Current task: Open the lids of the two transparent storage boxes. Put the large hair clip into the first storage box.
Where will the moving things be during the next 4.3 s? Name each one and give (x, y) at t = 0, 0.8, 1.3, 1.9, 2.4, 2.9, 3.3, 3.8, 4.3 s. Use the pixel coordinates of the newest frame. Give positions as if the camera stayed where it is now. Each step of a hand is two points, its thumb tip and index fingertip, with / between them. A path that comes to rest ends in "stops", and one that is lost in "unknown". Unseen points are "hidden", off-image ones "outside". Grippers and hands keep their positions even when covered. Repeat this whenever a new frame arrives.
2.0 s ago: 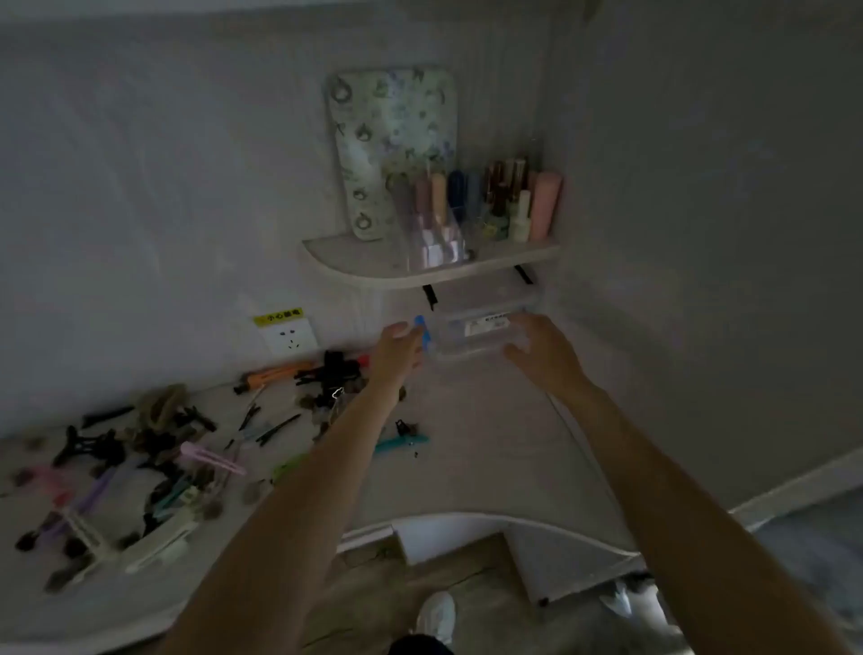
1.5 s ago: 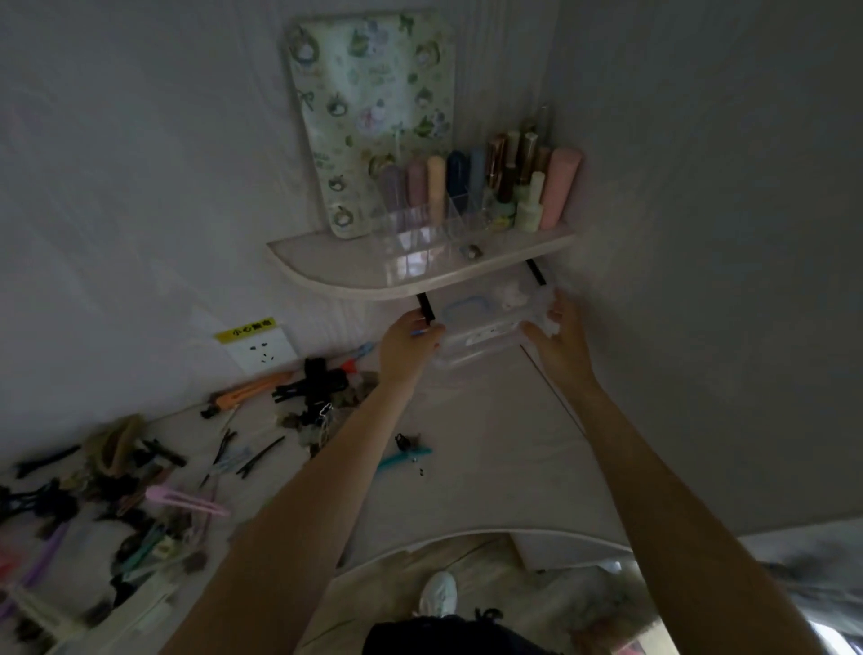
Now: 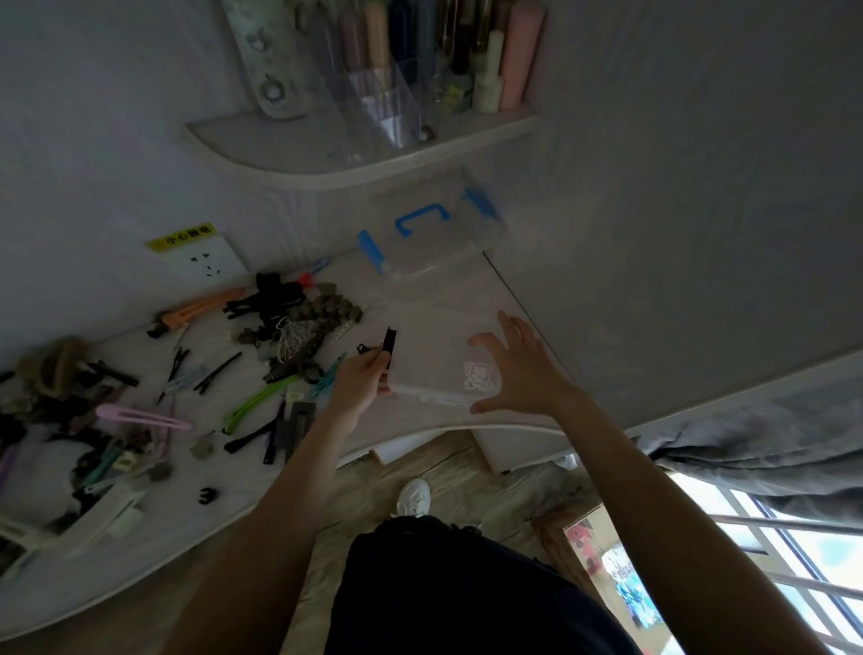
clear box with black latches: (445, 367) (457, 366) (485, 351) stops
plain clear lid: (448, 354) (561, 328) hidden hidden hidden hidden hidden hidden hidden
clear box with blue latches: (431, 243) (431, 243) (431, 243) (423, 259) (413, 283) (403, 269) (420, 263) (432, 271) (432, 271)
clear lid with blue handle: (425, 224) (425, 224) (425, 224) (423, 245) (416, 260) (442, 212) (503, 227) stops
left hand: (384, 355)/(396, 361) (411, 364)/(405, 352) (449, 356)/(426, 347) (373, 266)/(357, 258) (356, 294)/(355, 281) (344, 291)/(350, 284) (362, 291)/(370, 282) (310, 348)/(306, 327) (304, 447)/(283, 394)
right hand: (468, 411)/(470, 341) (554, 343)/(552, 354) (553, 338)/(542, 323) (469, 261)/(466, 245) (421, 286)/(416, 263) (459, 257)/(451, 240) (529, 259)/(537, 233) (408, 363)/(398, 338) (335, 379)/(363, 330)

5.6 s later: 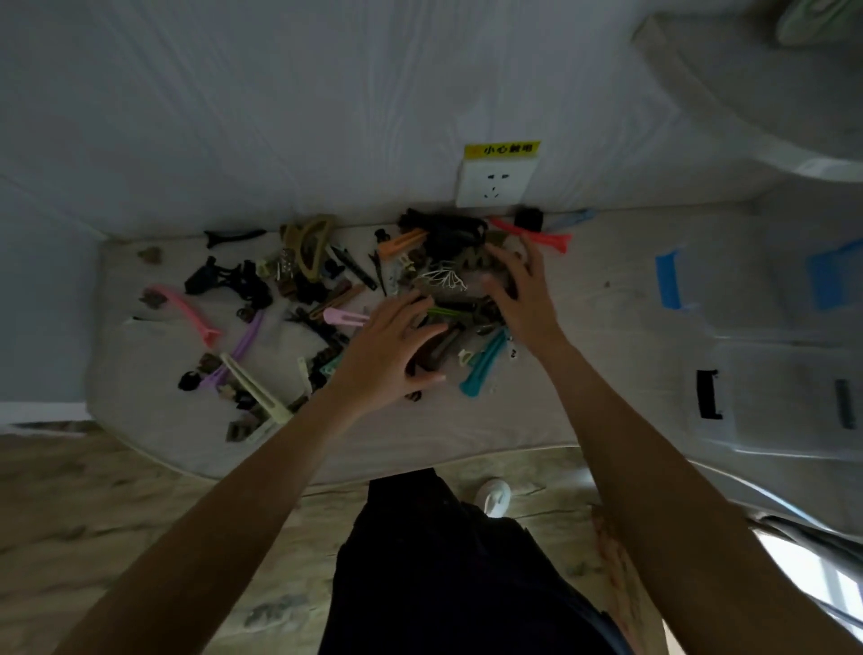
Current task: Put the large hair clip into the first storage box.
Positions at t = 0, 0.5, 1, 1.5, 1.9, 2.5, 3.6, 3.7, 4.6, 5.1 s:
large cream claw clip: (350, 418) (350, 418) (370, 339) (364, 305) (724, 259) (705, 287) stops
olive wavy claw clip: (483, 257) (475, 260) (478, 270) (517, 271) (795, 283) (721, 281) (727, 290) stops
brown rectangular claw clip: (438, 347) (446, 360) (446, 360) (446, 360) (446, 360) (446, 360) (445, 342) (443, 341) (587, 294) (709, 294)
dark curved claw clip: hidden (495, 327) (495, 327) (495, 327) (495, 327) (495, 327) (495, 330) (492, 327) (759, 272) (834, 268)
long coral red clip: (533, 235) (513, 243) (503, 247) stops
left hand: (445, 369)/(441, 322) (378, 394)/(350, 352) (394, 337)/(350, 303) (362, 306)/(347, 271) (741, 258)/(727, 197) (717, 269)/(712, 230) (451, 351)/(434, 327) (443, 354)/(432, 334) (575, 294)/(557, 265) (726, 286)/(685, 251)
right hand: (485, 275)/(490, 247) (495, 245)/(510, 225) (489, 285)/(501, 231) (493, 267)/(514, 256) (798, 271)/(825, 270) (748, 276)/(750, 256) (501, 372)/(486, 344) (495, 372)/(483, 345) (790, 289)/(801, 280) (853, 271)/outside

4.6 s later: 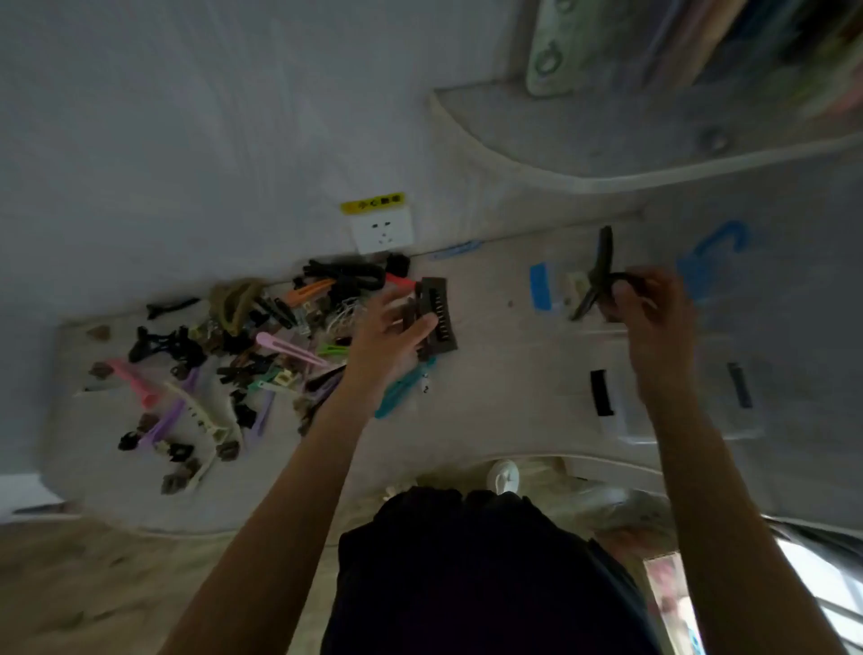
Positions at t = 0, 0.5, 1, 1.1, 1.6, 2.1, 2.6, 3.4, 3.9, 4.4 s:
brown rectangular claw clip: (434, 316) (577, 300) (569, 300) (568, 301) hidden hidden hidden hidden hidden hidden
dark curved claw clip: (600, 274) (682, 260) (640, 291) (640, 291) (640, 291) (640, 291) hidden hidden hidden hidden
large black claw clip: (345, 277) (345, 277) (345, 277) (345, 277) (335, 273) (379, 276) (586, 280) (642, 280) (655, 278) (655, 278)
large tan claw clip: (236, 304) (236, 304) (236, 304) (236, 304) (230, 302) (248, 302) (322, 283) (597, 287) stops
left hand: (433, 318)/(416, 295) (593, 290)/(557, 265) (470, 306)/(486, 302) (410, 324)/(423, 318) (227, 319)/(204, 294) (253, 317)/(226, 289) (323, 298)/(308, 276) (599, 277)/(597, 258) (448, 306)/(460, 289) (256, 328)/(246, 301)
right hand: (617, 286)/(623, 276) (685, 261)/(703, 250) (553, 309)/(553, 301) (487, 325)/(480, 313) (335, 331)/(322, 284) (354, 309)/(376, 281) (550, 290)/(586, 256) (660, 291)/(678, 258) (520, 308)/(508, 297) (353, 347)/(340, 313)

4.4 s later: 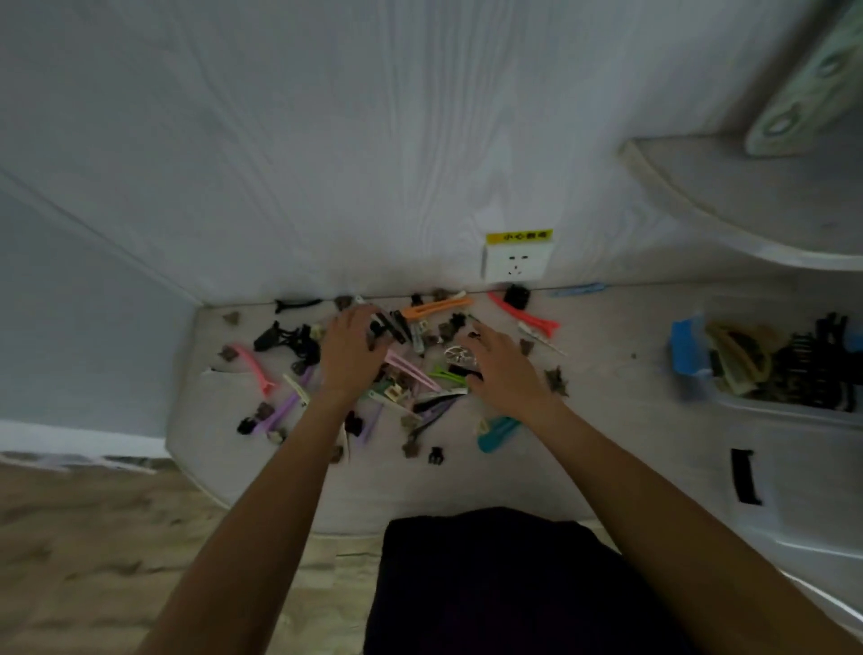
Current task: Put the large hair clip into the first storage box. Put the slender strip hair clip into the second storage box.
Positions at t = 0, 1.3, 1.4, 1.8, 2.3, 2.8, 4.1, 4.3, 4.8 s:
large black claw clip: (825, 359) (825, 359) (825, 359) (825, 359) (825, 359) (821, 358) (777, 370) (777, 370) hidden
silver wire claw clip: (461, 355) (457, 363) (465, 354) (665, 389) (794, 373) (726, 330) stops
thin metal hair clip: hidden (347, 316) (358, 311) (609, 329) (745, 345) hidden hidden hidden hidden
left hand: (381, 340)/(375, 312) (357, 316)/(352, 313) (374, 312)/(368, 311) (622, 336)/(620, 328) (745, 344)/(740, 327) (715, 359)/(709, 316) (711, 364)/(708, 324) (662, 371)/(669, 341) (424, 426)/(409, 392)
right hand: (470, 374)/(461, 338) (455, 373)/(460, 350) (458, 364)/(468, 343) (654, 378)/(674, 372) (816, 385)/(806, 362) (848, 369)/(860, 342) (840, 389)/(835, 363) (819, 385)/(831, 358) (496, 447)/(497, 391)

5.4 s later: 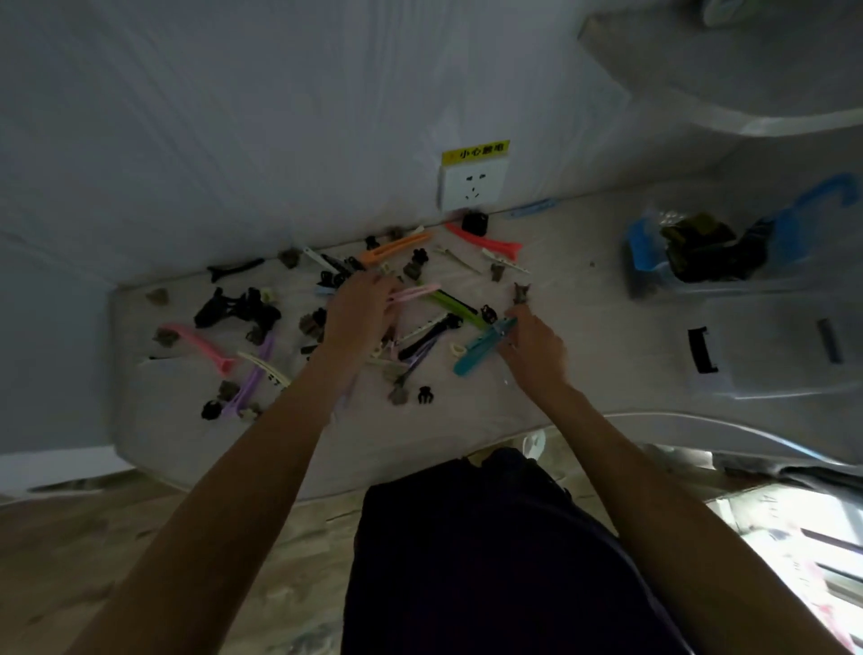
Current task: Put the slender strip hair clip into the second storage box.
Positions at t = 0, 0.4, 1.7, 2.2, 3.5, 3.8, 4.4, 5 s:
long light pink clip: (413, 293) (435, 318) (435, 288) (441, 274) (768, 292) (750, 316) (714, 369) (714, 369)
long teal clip: (483, 347) (475, 353) (505, 321) (491, 339) (693, 359) (684, 339) stops
long black clip: (427, 338) (443, 326) hidden hidden (747, 305) (729, 321) (693, 342) (693, 342)
left hand: (399, 303)/(395, 285) (432, 334)/(422, 314) (429, 312)/(419, 290) (432, 297)/(422, 286) (744, 311)/(735, 295) (723, 337)/(721, 312) (605, 338)/(608, 320) (436, 318)/(439, 272)
right hand: (500, 338)/(508, 314) (502, 347)/(500, 337) (523, 332)/(515, 313) (510, 341)/(517, 325) (698, 363)/(694, 348) (759, 364)/(749, 346) (721, 361)/(713, 342) (528, 268)/(508, 249)

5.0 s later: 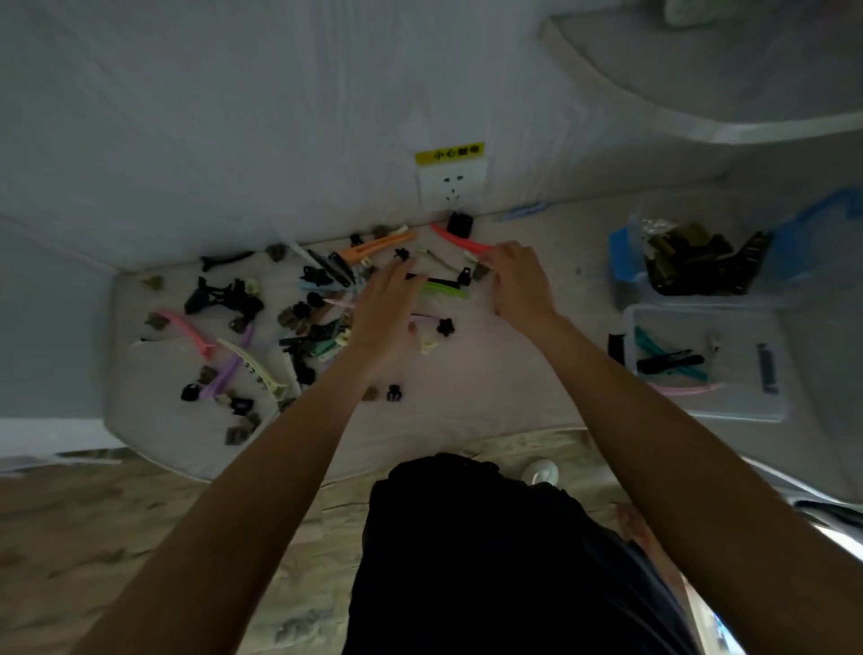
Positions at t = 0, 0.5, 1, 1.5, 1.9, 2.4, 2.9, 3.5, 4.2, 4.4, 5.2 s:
long coral red clip: (462, 242) (480, 260) (475, 270) (505, 210) (502, 254) (432, 250) (483, 240) (673, 364) (695, 394) stops
long green clip: (444, 288) (438, 296) (436, 288) (383, 217) (385, 230) (428, 289) (419, 269) (646, 317) (669, 352) stops
long orange clip: (378, 244) (378, 244) (378, 244) (395, 238) (393, 239) (428, 304) (422, 279) (661, 316) (676, 366) stops
slim black clip: (438, 281) (436, 291) (410, 262) (384, 233) hidden hidden hidden (640, 319) (683, 334) stops
slim cream clip: (441, 262) (441, 262) (441, 262) (441, 262) (441, 262) (432, 238) (484, 222) hidden hidden hidden hidden
slim lilac clip: (425, 317) (425, 317) (425, 317) (425, 317) (425, 317) (426, 297) (427, 276) hidden hidden hidden hidden
left hand: (412, 317)/(418, 272) (431, 301)/(424, 283) (424, 294)/(411, 283) (375, 238)/(365, 222) (378, 253)/(368, 234) (424, 311)/(404, 287) (417, 287)/(404, 286) (654, 342)/(631, 346) (666, 338)/(663, 326) (468, 330)/(480, 323) (328, 362)/(331, 359)
right hand: (506, 272)/(489, 252) (490, 277)/(491, 259) (488, 279)/(487, 268) (527, 221)/(513, 198) (519, 249)/(521, 247) (433, 256)/(446, 244) (478, 238)/(498, 234) (677, 376)/(683, 358) (728, 378)/(709, 365) (601, 355)/(584, 347) (361, 308)/(347, 288)

